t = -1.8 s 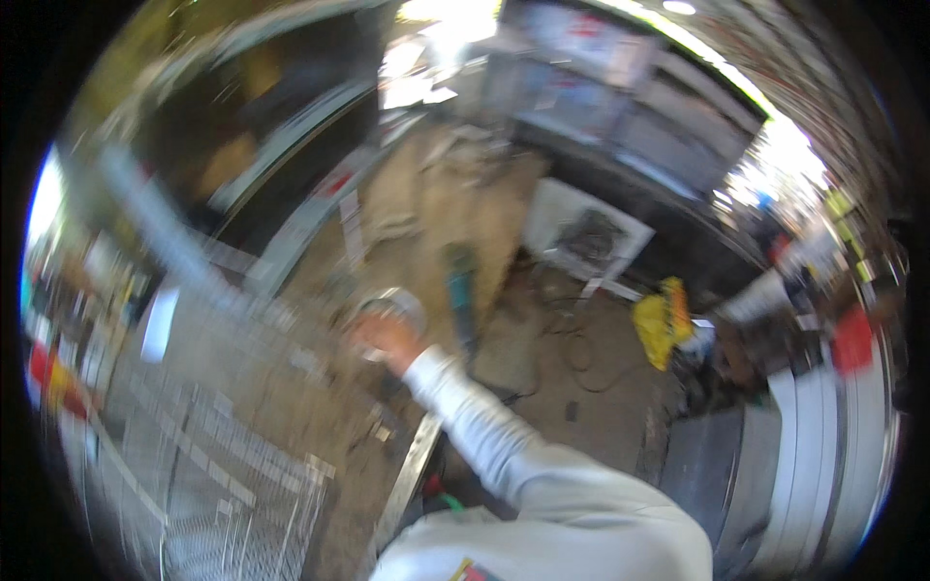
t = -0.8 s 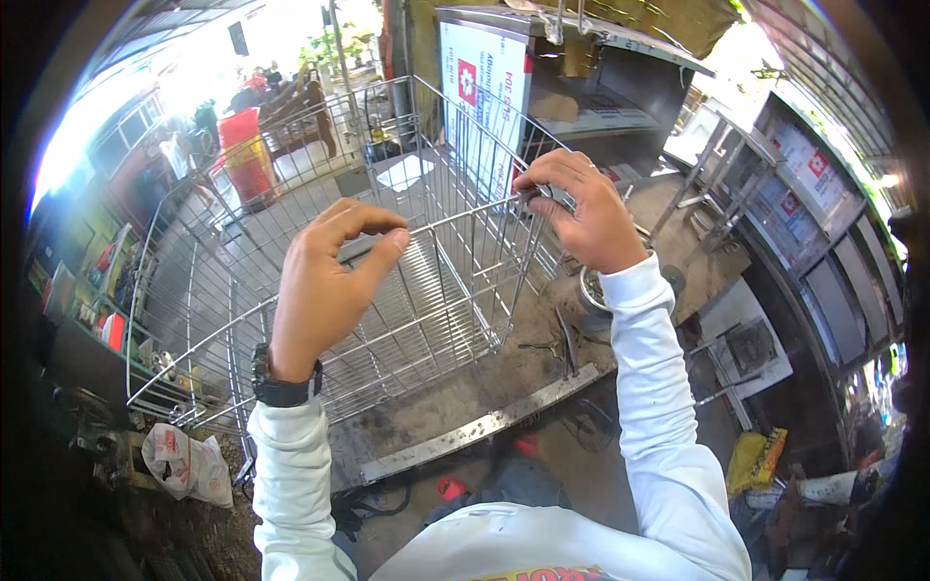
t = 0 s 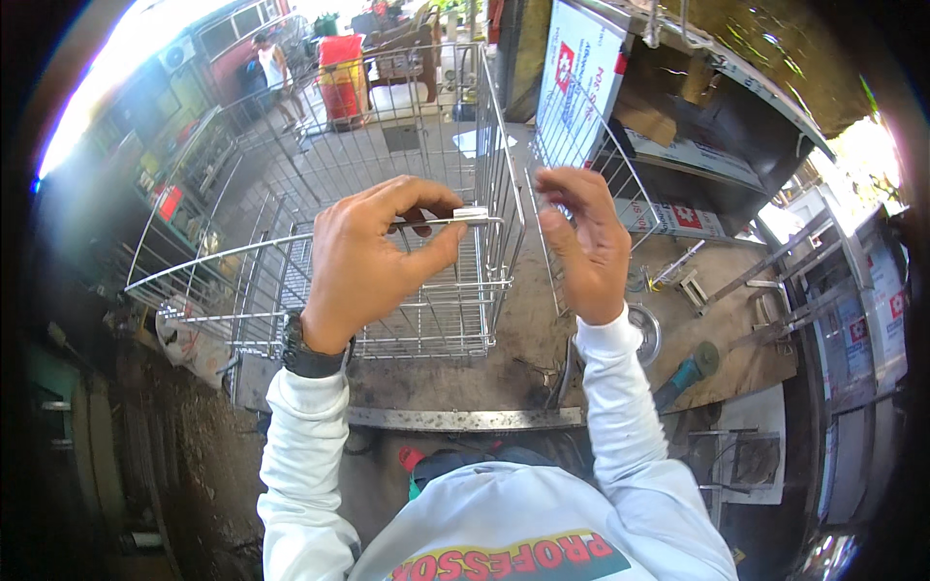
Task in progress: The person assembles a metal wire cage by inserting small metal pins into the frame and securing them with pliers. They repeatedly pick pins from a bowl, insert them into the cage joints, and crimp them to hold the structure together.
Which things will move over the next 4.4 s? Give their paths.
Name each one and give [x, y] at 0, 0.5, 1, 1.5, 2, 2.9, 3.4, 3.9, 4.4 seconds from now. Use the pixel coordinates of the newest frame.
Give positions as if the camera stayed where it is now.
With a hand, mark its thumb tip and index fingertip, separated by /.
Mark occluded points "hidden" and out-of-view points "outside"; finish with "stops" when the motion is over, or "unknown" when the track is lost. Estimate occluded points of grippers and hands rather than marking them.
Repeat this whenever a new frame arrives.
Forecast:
small metal clip: [469, 214] [462, 221] [471, 218] [470, 222] [475, 220] [465, 224] [460, 235] [460, 230] [427, 228]
left hand: [454, 231]/[447, 206] [449, 240]/[443, 213] [449, 237]/[451, 212] [459, 234]/[448, 213] [459, 235]/[450, 215] [446, 237]/[446, 215] [441, 245]/[448, 224] [443, 228]/[430, 236] [418, 242]/[419, 214]
right hand: [540, 216]/[541, 184] [501, 254]/[499, 235] [530, 247]/[524, 229] [509, 246]/[502, 227] [499, 245]/[490, 237] [580, 386]/[574, 390] [568, 394]/[569, 394] [556, 408]/[557, 406] [601, 392]/[610, 390]

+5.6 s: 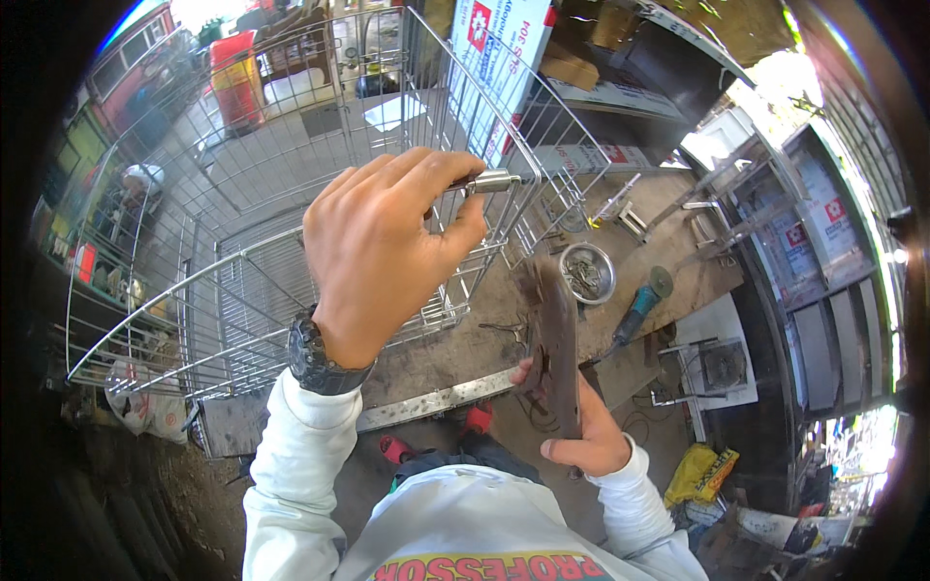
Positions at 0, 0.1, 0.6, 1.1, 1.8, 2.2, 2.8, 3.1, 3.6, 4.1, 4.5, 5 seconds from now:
locking pliers: [554, 346] [554, 321] [553, 283] [543, 280] [538, 279] [546, 284] [538, 283] [538, 277] [546, 285] [541, 278] stops
left hand: [467, 202]/[471, 174] [470, 201]/[470, 170] [476, 203]/[479, 169] [474, 200]/[475, 163] [521, 347]/[405, 225] [570, 463]/[506, 326] [557, 433]/[525, 362] [569, 436]/[535, 352] [581, 457]/[533, 340] [574, 436]/[535, 357] [570, 416]/[533, 344] [557, 426]/[548, 334]
right hand: [548, 450]/[531, 362] [544, 444]/[529, 351] [547, 412]/[520, 323] [533, 399]/[511, 323] [525, 397]/[500, 330] [522, 388]/[508, 340] [518, 384]/[503, 339] [523, 373]/[508, 325] [523, 371]/[515, 331] [507, 335]/[508, 332] [509, 335]/[507, 329] [511, 335]/[506, 313]

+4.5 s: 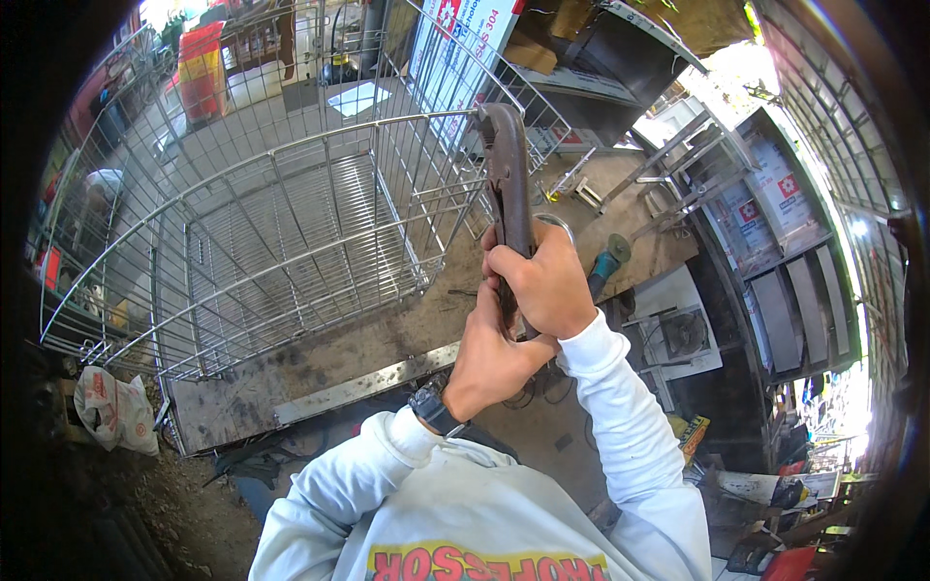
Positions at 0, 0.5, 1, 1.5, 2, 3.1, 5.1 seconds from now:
locking pliers: [509, 211] [515, 207] [527, 211] [527, 206] [512, 206] [567, 346] [524, 307]
left hand: [558, 332]/[513, 276] [551, 331]/[526, 267] [587, 346]/[531, 260] [608, 359]/[557, 277] [574, 350]/[551, 283] [463, 116]/[450, 105] [512, 299]/[500, 295]
right hand: [497, 253]/[493, 252] [500, 249]/[492, 238] [512, 248]/[503, 240] [511, 241]/[509, 247] [501, 251]/[503, 249] [560, 362]/[547, 344] [508, 314]/[502, 294]

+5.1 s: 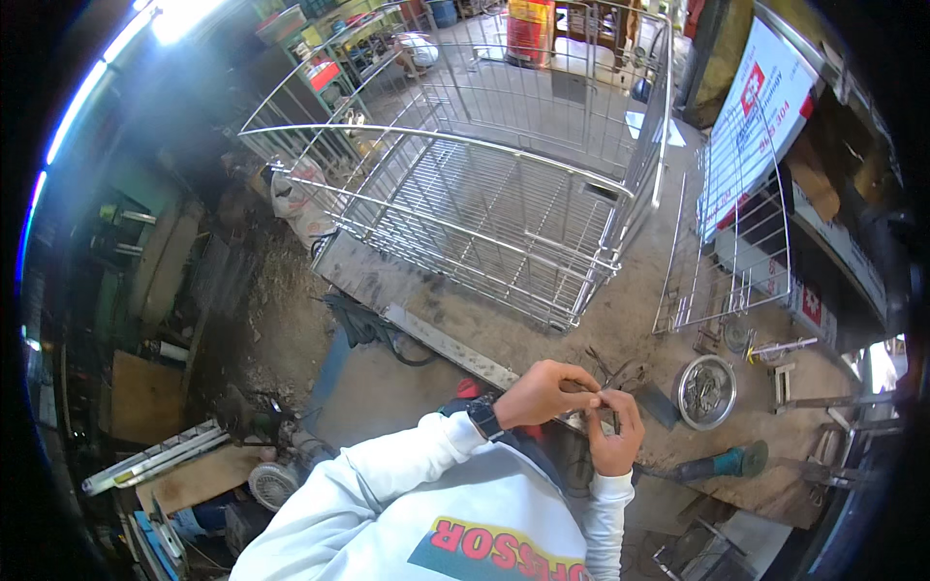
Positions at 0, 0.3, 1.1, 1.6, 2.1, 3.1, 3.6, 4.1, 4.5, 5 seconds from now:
locking pliers: [606, 417] [610, 387] [580, 426] [432, 410] [468, 413] [354, 221] [353, 214] [357, 208] [350, 205] [373, 214]
small metal clip: [597, 397] hidden hidden [368, 114] [356, 112] [373, 120] stops
left hand: [594, 400]/[594, 387] [467, 294]/[474, 275] [313, 116]/[318, 91] [345, 126]/[360, 107] [339, 126]/[351, 105] [347, 130]/[362, 109] [344, 128]/[363, 107] [350, 126]/[364, 105] [301, 314]/[372, 257] [304, 336]/[383, 287]
right hand: [587, 408]/[603, 389] [593, 391]/[636, 399] [576, 440]/[579, 406] [408, 432]/[425, 397] [443, 433]/[451, 402] [302, 294]/[359, 226] [300, 281]/[361, 217] [306, 277]/[360, 217] [296, 264]/[352, 221] [299, 265]/[353, 224]

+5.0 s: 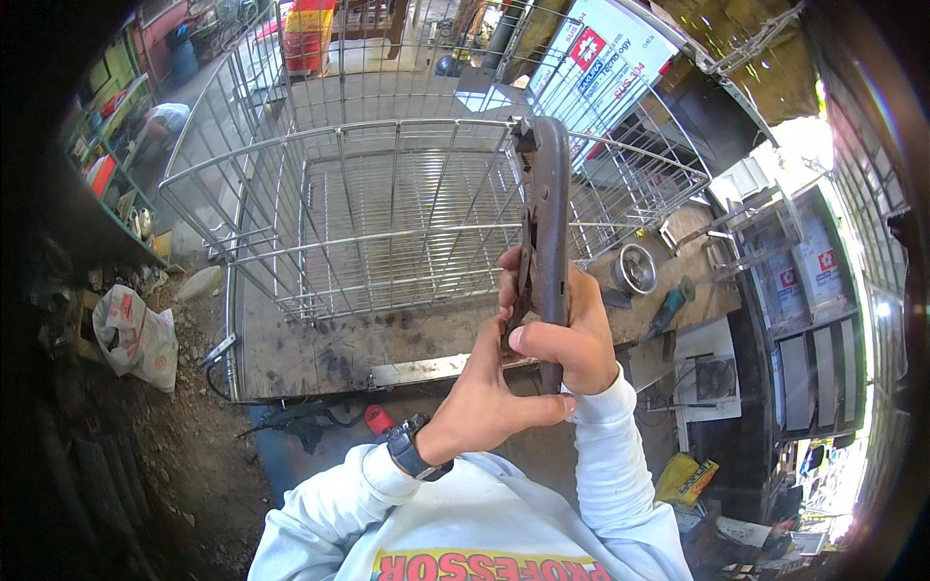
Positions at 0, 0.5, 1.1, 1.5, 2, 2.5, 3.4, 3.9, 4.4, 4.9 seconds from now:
locking pliers: [546, 240] [542, 242] [534, 228] [541, 232] [548, 238] [538, 235] [545, 258] [591, 366] [559, 350] [574, 329]
left hand: [567, 404]/[522, 321] [556, 394]/[519, 308] [543, 381]/[524, 324] [546, 386]/[531, 316] [570, 413]/[534, 306] [572, 416]/[553, 320] [531, 373]/[518, 314] [504, 151]/[511, 114] [364, 127]/[365, 98] [262, 153]/[260, 127]
right hand: [524, 338]/[507, 264] [510, 314]/[503, 263] [504, 277]/[504, 279] [509, 283]/[506, 278] [527, 297]/[520, 261] [515, 286]/[514, 281] [518, 313]/[509, 271] [571, 387]/[553, 370] [543, 361]/[547, 347] [588, 288]/[589, 289]

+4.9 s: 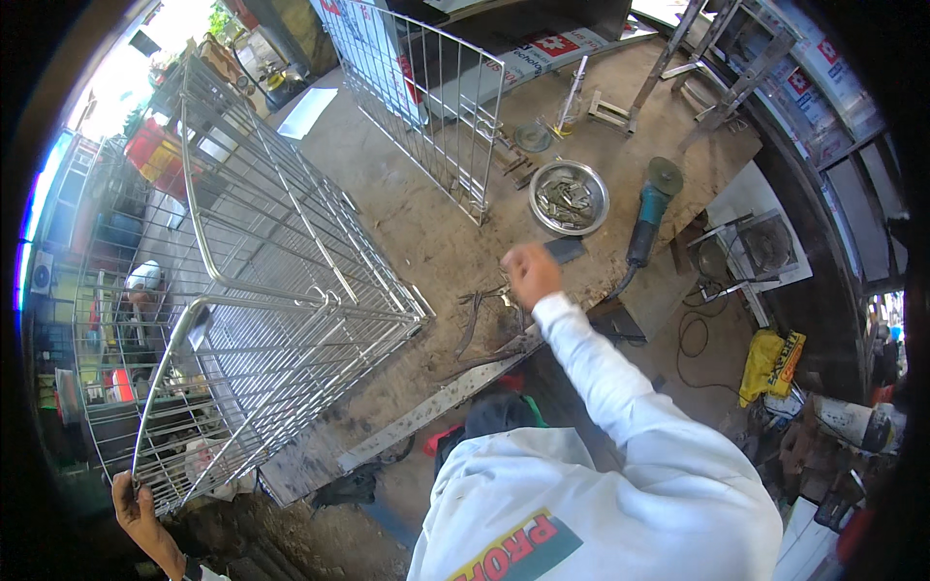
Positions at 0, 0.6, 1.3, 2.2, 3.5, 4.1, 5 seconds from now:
locking pliers: [491, 356] [491, 356] [491, 356] [491, 356] [491, 356] [462, 381] [347, 529]
small metal clip: hidden hidden hidden [576, 184] [404, 421] [199, 541] [132, 502]
left hand: [137, 482]/[127, 465] [146, 501]/[133, 485] [156, 508]/[141, 493] unknown
right hand: [506, 266]/[511, 263] [548, 207]/[552, 196] [548, 192]/[554, 186] [582, 187]/[581, 178] [502, 328]/[507, 318] [502, 370]/[496, 324] [409, 513]/[402, 505]

